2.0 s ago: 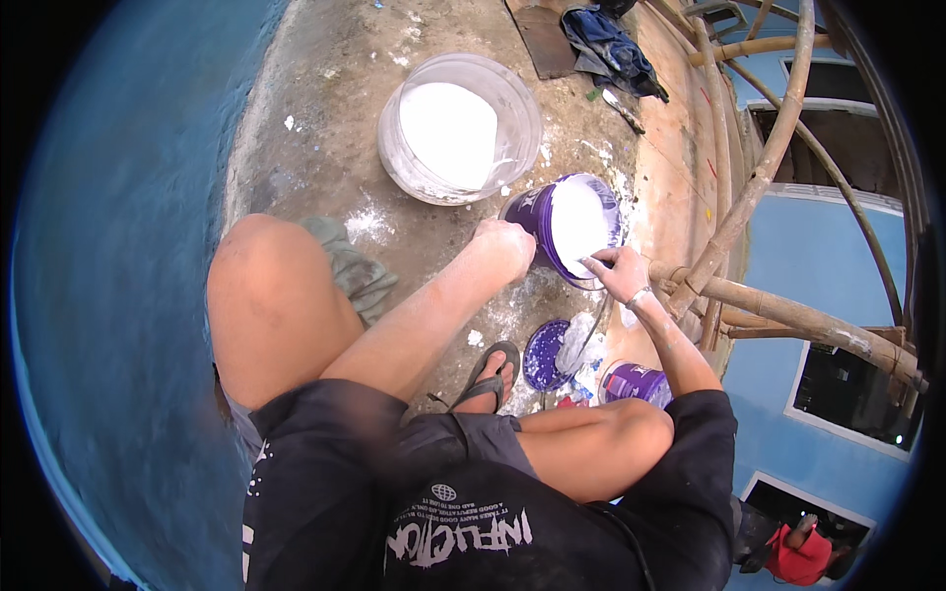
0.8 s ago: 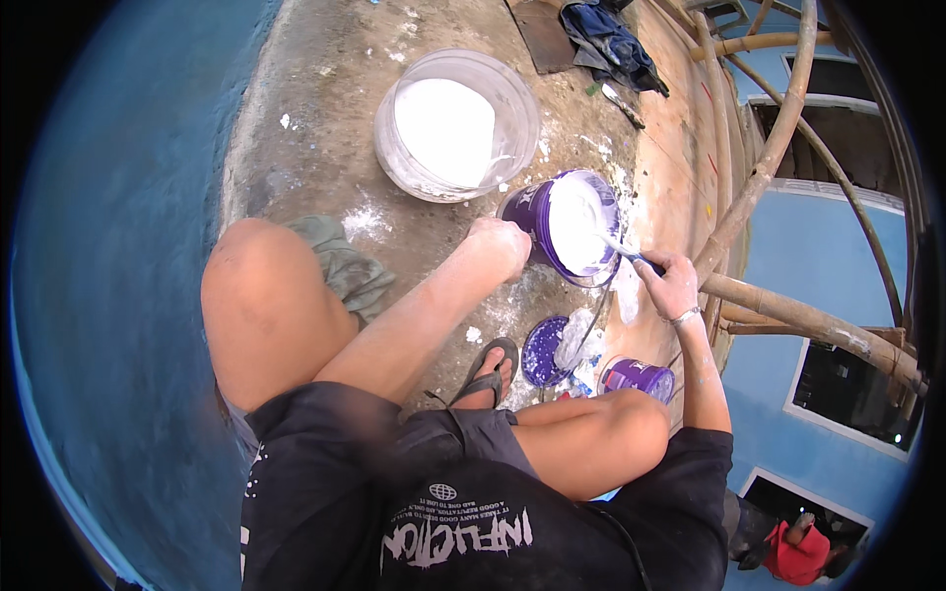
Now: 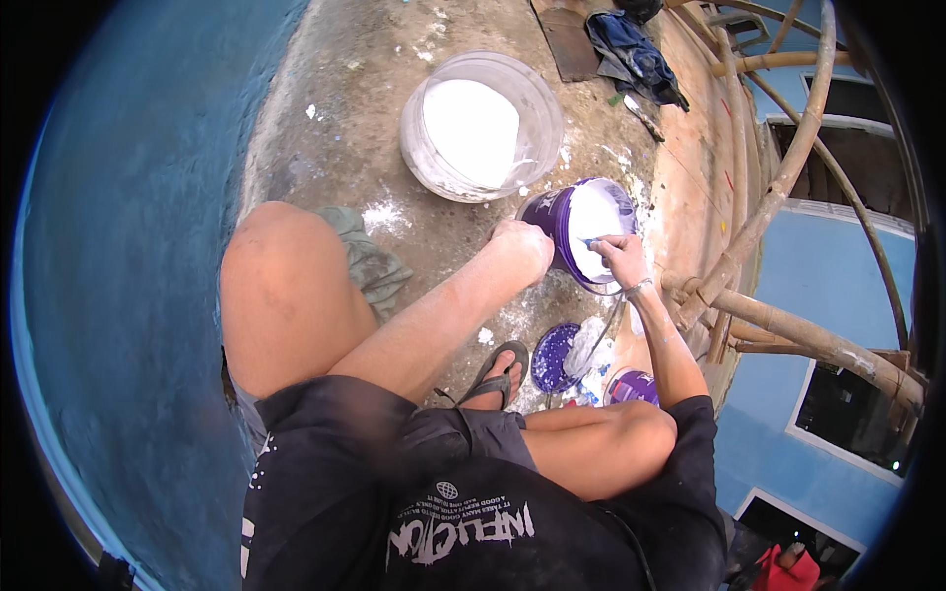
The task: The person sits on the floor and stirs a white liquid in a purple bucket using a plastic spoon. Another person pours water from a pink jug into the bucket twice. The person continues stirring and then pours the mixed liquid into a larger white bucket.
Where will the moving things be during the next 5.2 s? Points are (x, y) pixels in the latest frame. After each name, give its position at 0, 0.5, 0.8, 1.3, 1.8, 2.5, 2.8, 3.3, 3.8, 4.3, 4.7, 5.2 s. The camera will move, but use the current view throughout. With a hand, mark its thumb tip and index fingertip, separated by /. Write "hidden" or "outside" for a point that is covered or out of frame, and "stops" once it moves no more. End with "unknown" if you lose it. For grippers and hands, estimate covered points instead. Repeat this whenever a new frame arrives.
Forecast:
white plastic ladle with blue handle: (588, 244) (646, 266) (629, 267) (648, 268) (735, 288) (627, 249) (607, 257) (617, 265) (608, 241) (606, 269) (608, 248) (608, 248)
left hand: (522, 272)/(524, 260) (511, 268)/(515, 258) (518, 273)/(522, 261) (518, 273)/(521, 259) (513, 271)/(514, 264) (507, 267)/(507, 263) (506, 270)/(510, 263) (506, 273)/(509, 259) (504, 271)/(508, 257) (505, 259)/(502, 250) (543, 230)/(528, 233) (554, 227)/(535, 216)
right hand: (598, 245)/(595, 250) (666, 297)/(659, 296) (633, 273)/(635, 275) (668, 308)/(659, 312) (738, 344)/(733, 334) (637, 264)/(637, 259) (611, 258)/(615, 262) (629, 265)/(623, 273) (608, 244)/(612, 242) (607, 269)/(609, 274) (637, 265)/(623, 262) (616, 278)/(608, 265)

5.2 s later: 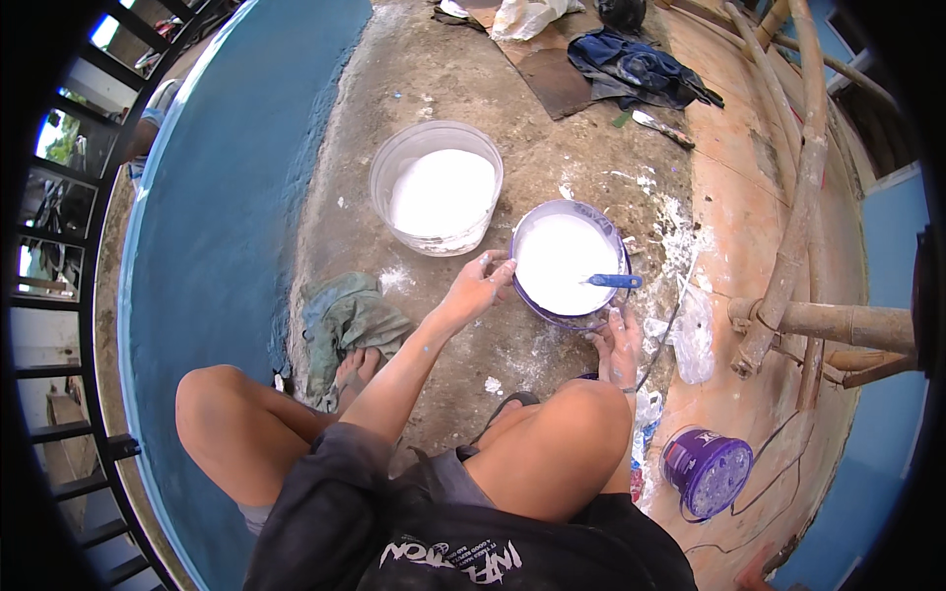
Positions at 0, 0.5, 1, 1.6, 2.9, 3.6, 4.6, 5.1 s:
purple paint bucket: (568, 262) (568, 262) (568, 262) (568, 262) (573, 264) (563, 224) (530, 186) (535, 182)
white plastic ladle with blue handle: (609, 281) (609, 281) (609, 281) (609, 281) (609, 281) (608, 221) (564, 156) (572, 151)
left hand: (512, 263)/(508, 258) (475, 256)/(468, 238) (444, 260)/(421, 227) (500, 297)/(515, 253) (514, 239)/(523, 240) (503, 221)/(513, 219) (474, 204)/(494, 199) (472, 201)/(492, 197)
right hand: (611, 310)/(610, 297) (606, 310)/(606, 302) (601, 304)/(607, 296) (603, 304)/(606, 300) (630, 275)/(626, 275) (634, 203)/(633, 220) (579, 126)/(593, 141) (585, 116)/(601, 127)

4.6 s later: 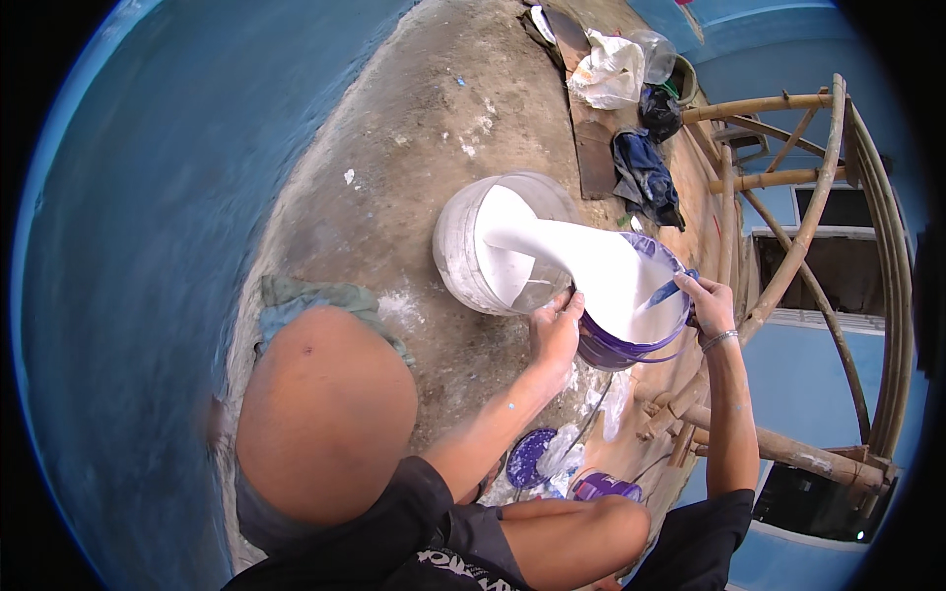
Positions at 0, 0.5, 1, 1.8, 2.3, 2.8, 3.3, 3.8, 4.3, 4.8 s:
purple paint bucket: (627, 300) (631, 298) (633, 309) (598, 364) (606, 372) (643, 337) (635, 319) (629, 305) (633, 295) (634, 276)
white plastic ladle with blue handle: (662, 293) (664, 289) (662, 308) (614, 365) (621, 371) (673, 326) (666, 294) (655, 277) (643, 249) (634, 216)
left hand: (578, 293)/(581, 288) (581, 291)/(582, 286) (598, 309)/(585, 311) (572, 381)/(559, 358) (576, 377)/(563, 364) (597, 318)/(593, 328) (577, 306)/(581, 316) (571, 303)/(577, 308) (566, 305)/(572, 307) (568, 304)/(573, 300)
right hand: (680, 275)/(677, 287) (684, 269)/(681, 276) (683, 295)/(677, 304) (628, 363)/(624, 372) (632, 366)/(626, 370) (689, 310)/(685, 320) (677, 275)/(680, 286) (666, 254)/(674, 264) (647, 227)/(669, 232) (627, 198)/(647, 188)

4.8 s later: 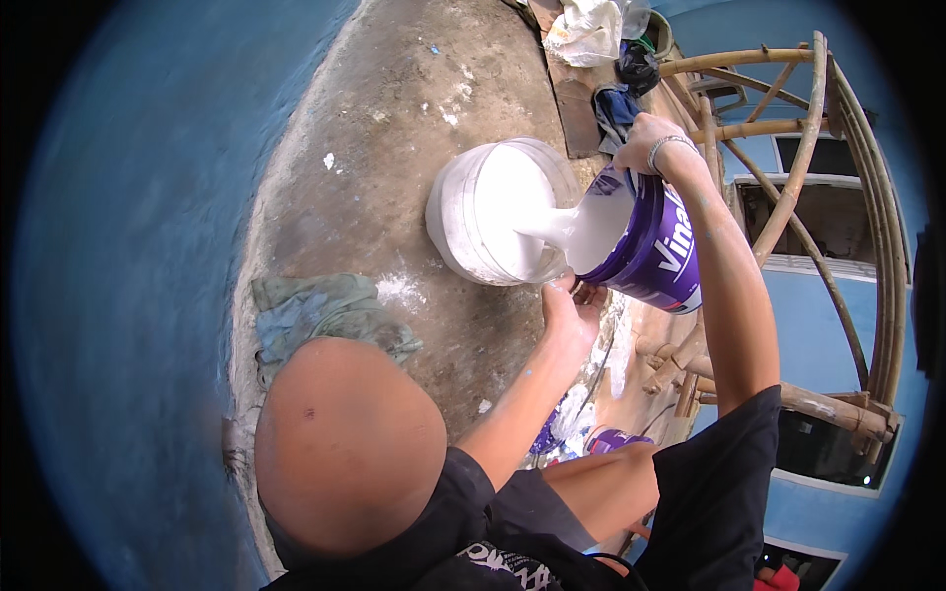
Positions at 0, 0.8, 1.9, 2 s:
purple paint bucket: (636, 241) (628, 215) (635, 207) (636, 201)
left hand: (569, 271)/(574, 266) (569, 259)/(575, 255) (581, 194)/(584, 162) (584, 191)/(586, 159)
right hand: (624, 161)/(642, 150) (626, 142)/(647, 136) (643, 200)/(637, 167) (645, 196)/(639, 163)

